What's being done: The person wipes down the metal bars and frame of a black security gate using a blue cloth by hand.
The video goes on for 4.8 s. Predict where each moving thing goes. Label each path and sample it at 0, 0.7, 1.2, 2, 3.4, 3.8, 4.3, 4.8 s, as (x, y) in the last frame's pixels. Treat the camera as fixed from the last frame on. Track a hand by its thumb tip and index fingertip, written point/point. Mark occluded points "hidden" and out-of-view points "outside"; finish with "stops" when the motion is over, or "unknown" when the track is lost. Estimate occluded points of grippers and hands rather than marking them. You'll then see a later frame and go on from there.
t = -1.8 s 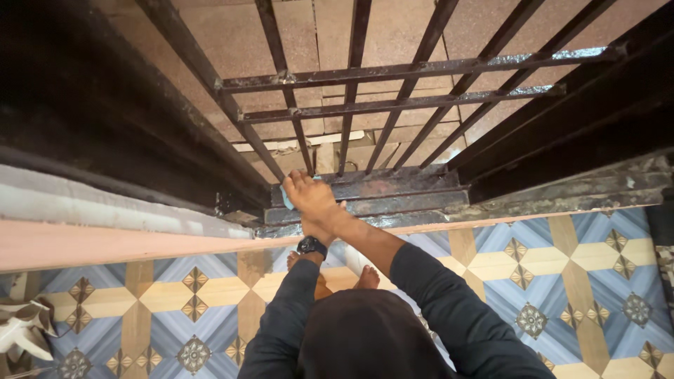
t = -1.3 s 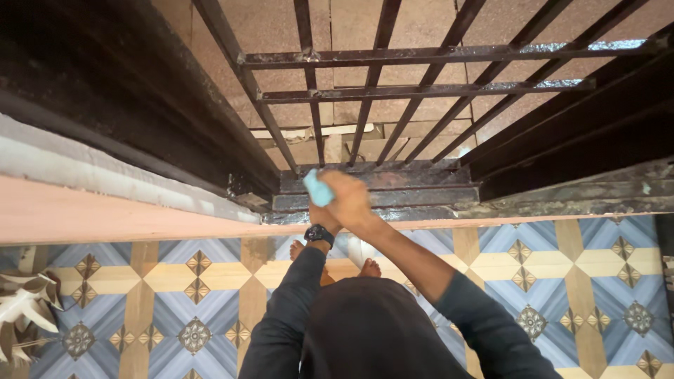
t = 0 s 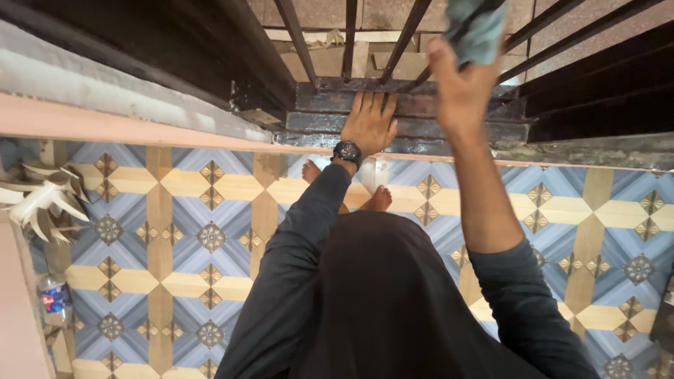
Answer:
blue cloth: (475, 29) (441, 54) (437, 63) (426, 69) (475, 67) (585, 8) (464, 79) (577, 8)
right hand: (438, 45)/(460, 21) (435, 42)/(434, 47) (425, 53)/(435, 59) (425, 60)/(428, 52) (476, 72)/(484, 49) outside (446, 74)/(450, 83) outside

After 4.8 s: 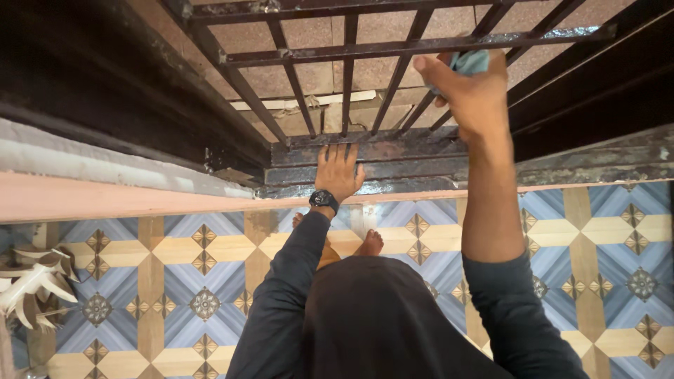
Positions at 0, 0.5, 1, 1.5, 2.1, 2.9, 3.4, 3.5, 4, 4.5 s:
blue cloth: (470, 65) (411, 118) (503, 118) (495, 81) (447, 120) (446, 124) (577, 117) (605, 94) (586, 39) (512, 45)
right hand: (428, 61)/(441, 60) (393, 115)/(403, 128) (499, 115)/(517, 99) (462, 75)/(474, 84) (433, 115)/(440, 112) (439, 113)/(440, 111) (573, 122)/(594, 115) (593, 100)/(597, 87) (559, 17)/(580, 18) (491, 72)/(537, 29)

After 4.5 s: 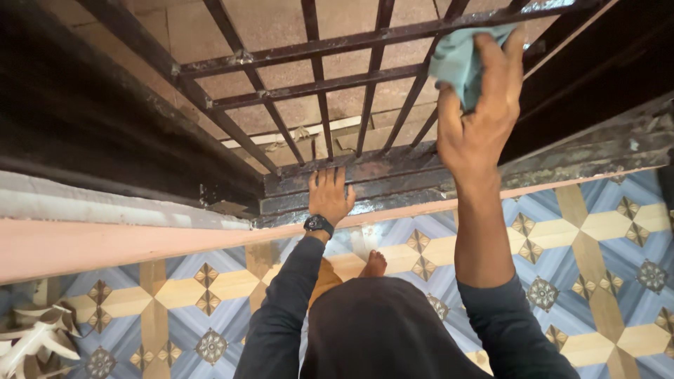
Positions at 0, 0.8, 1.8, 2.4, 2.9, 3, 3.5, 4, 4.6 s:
blue cloth: (465, 61) (470, 72) (460, 43) (451, 67) (460, 68) (472, 71) (356, 82) (400, 76) (300, 99)
right hand: (453, 85)/(483, 46) (473, 94)/(482, 65) (457, 67)/(470, 21) (444, 77)/(465, 48) (456, 81)/(456, 65) (460, 78)/(469, 68) (345, 102)/(345, 78) (387, 82)/(395, 71) (312, 112)/(299, 103)

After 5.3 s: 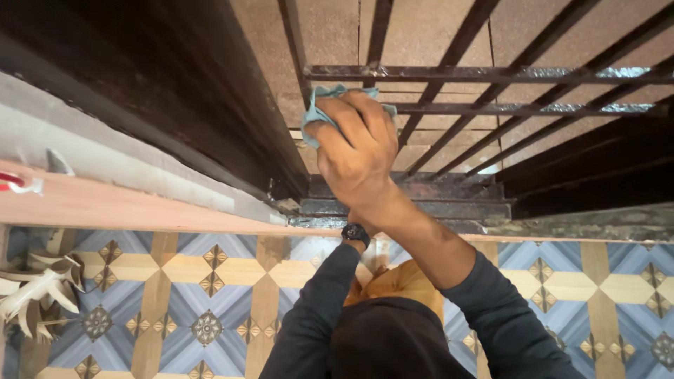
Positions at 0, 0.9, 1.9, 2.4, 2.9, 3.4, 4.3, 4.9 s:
blue cloth: (335, 111) (566, 122) (522, 117) (616, 128) (557, 126) (575, 101) (546, 129) (515, 130)
left hand: (397, 204)/(393, 180) (390, 208)/(385, 184) (389, 208)/(384, 183) (388, 210)/(384, 187) (386, 209)/(382, 185) (387, 206)/(381, 182) (402, 197)/(398, 186) (395, 187)/(401, 166)
right hand: (323, 134)/(313, 128) (571, 130)/(570, 135) (528, 107)/(534, 103) (637, 139)/outside (566, 140)/(593, 110) (572, 86)/(601, 81) (556, 120)/(579, 102) (508, 121)/(537, 98)

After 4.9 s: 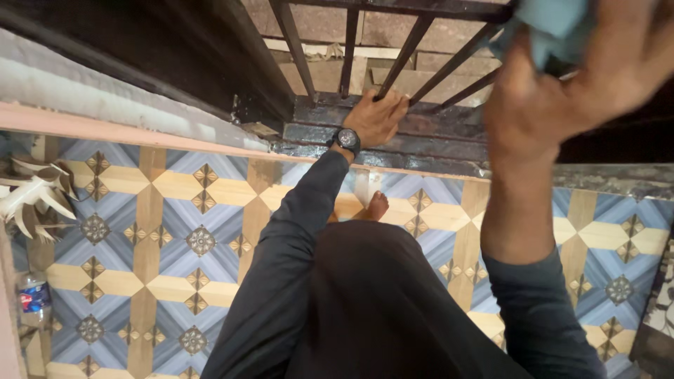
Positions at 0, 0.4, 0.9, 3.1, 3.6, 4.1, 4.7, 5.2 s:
blue cloth: (550, 29) (519, 29) (588, 22) (636, 38) (585, 30) (523, 20) (634, 42) (393, 99)
right hand: (544, 18)/outside outside outside (651, 14)/(670, 14) unknown

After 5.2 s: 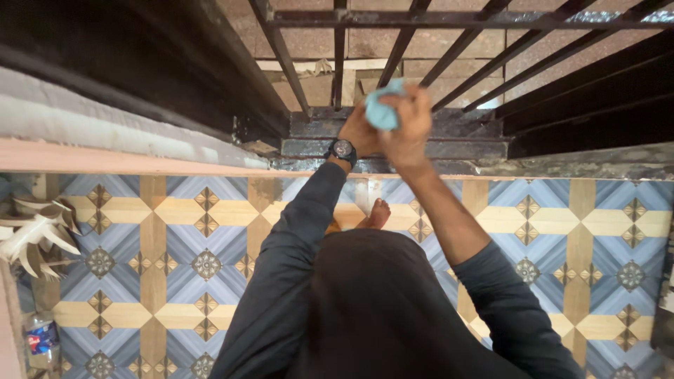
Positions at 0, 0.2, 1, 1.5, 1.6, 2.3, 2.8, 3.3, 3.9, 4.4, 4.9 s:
blue cloth: (384, 107) (383, 114) (456, 131) (442, 128) (464, 131) (467, 131) (466, 130) (468, 134) (484, 141) (479, 137) (467, 147)
left hand: (392, 136)/(397, 114) (391, 133)/(383, 109) (388, 129)/(396, 103) (387, 129)/(392, 104) (387, 129)/(393, 105) (388, 126)/(393, 102) stops
right hand: (383, 111)/(385, 96) (381, 138)/(382, 113) (446, 141)/(461, 127) (437, 138)/(441, 120) (458, 147)/(463, 126) (458, 142)/(475, 123) (460, 141)/(474, 121) (460, 147)/(477, 122) (471, 159)/(493, 130) (470, 156)/(490, 124) (459, 165)/(473, 141)

